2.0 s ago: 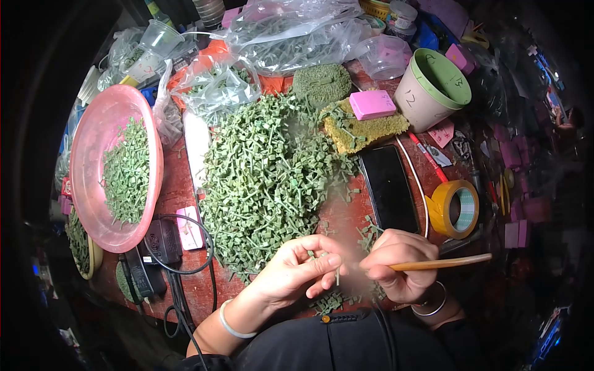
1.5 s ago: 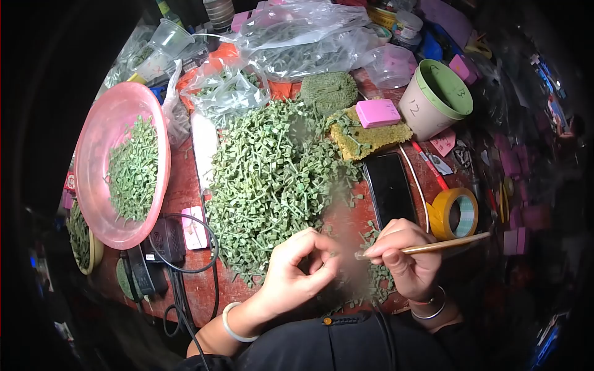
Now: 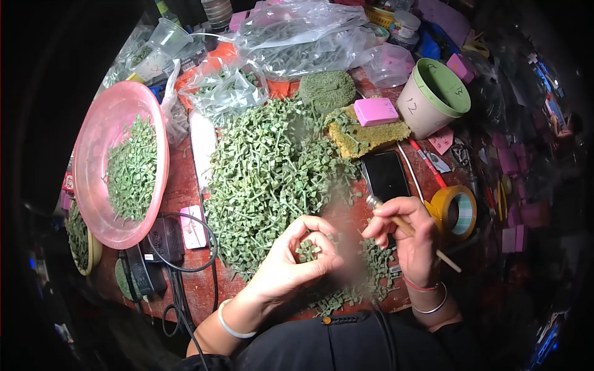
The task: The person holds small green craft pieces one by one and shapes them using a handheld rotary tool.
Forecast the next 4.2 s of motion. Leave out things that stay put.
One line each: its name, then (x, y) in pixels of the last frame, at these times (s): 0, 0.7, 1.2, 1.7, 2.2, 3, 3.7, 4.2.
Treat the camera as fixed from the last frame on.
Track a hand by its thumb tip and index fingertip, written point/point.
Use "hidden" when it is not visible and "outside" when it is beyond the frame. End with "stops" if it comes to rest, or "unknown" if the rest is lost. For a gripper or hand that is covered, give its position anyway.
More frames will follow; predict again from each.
wooden-handled craft knife: (411, 232) (414, 243) (421, 248) (382, 236) (366, 234) (406, 252) stops
small green craft piece with stem: (338, 249) (336, 243) (340, 249) (332, 241) (323, 244) (331, 240) (331, 247) (327, 248)
left hand: (336, 259)/(328, 245) (339, 263)/(341, 230) (340, 264)/(344, 230) (339, 263)/(340, 234) (320, 238)/(315, 240) (330, 248)/(331, 228) (328, 247)/(331, 227) (320, 245)/(330, 230)
right hand: (410, 224)/(381, 214) (369, 242)/(369, 231) (373, 249)/(375, 239) (361, 226)/(359, 218) (357, 233)/(357, 227) (373, 253)/(363, 230) (373, 244)/(372, 234) (372, 237)/(367, 231)

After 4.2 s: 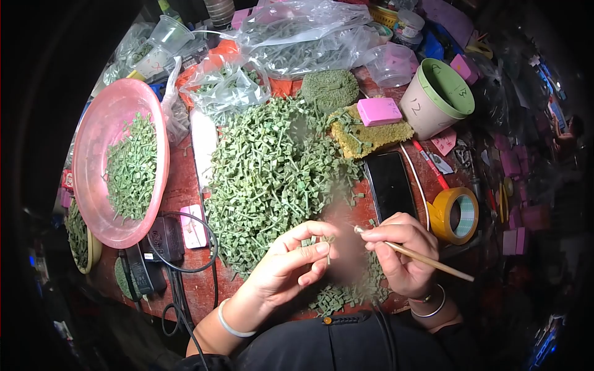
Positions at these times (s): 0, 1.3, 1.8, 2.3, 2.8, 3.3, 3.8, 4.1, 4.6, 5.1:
wooden-handled craft knife: (412, 254) (368, 285) (410, 254) (417, 246) (424, 257) (424, 264) (423, 265) (424, 260) (423, 262) (431, 241)
small green craft piece with stem: (329, 249) hidden (341, 246) (335, 254) (340, 261) (341, 265) (341, 265) (341, 266) (342, 268) (344, 259)
left hand: (322, 247)/(332, 231) (328, 246)/(327, 240) (334, 251)/(335, 228) (326, 248)/(335, 234) (336, 253)/(339, 243) (337, 258)/(337, 249) (334, 252)/(338, 250) (334, 246)/(337, 253) (333, 250)/(338, 256) (335, 249)/(340, 246)
right hand: (375, 239)/(370, 233) (352, 284)/(365, 272) (429, 249)/(378, 219) (370, 247)/(373, 232) (367, 265)/(375, 250) (363, 269)/(370, 252) (366, 267)/(371, 254) (369, 266)/(373, 253) (364, 268)/(370, 257) (393, 244)/(388, 240)

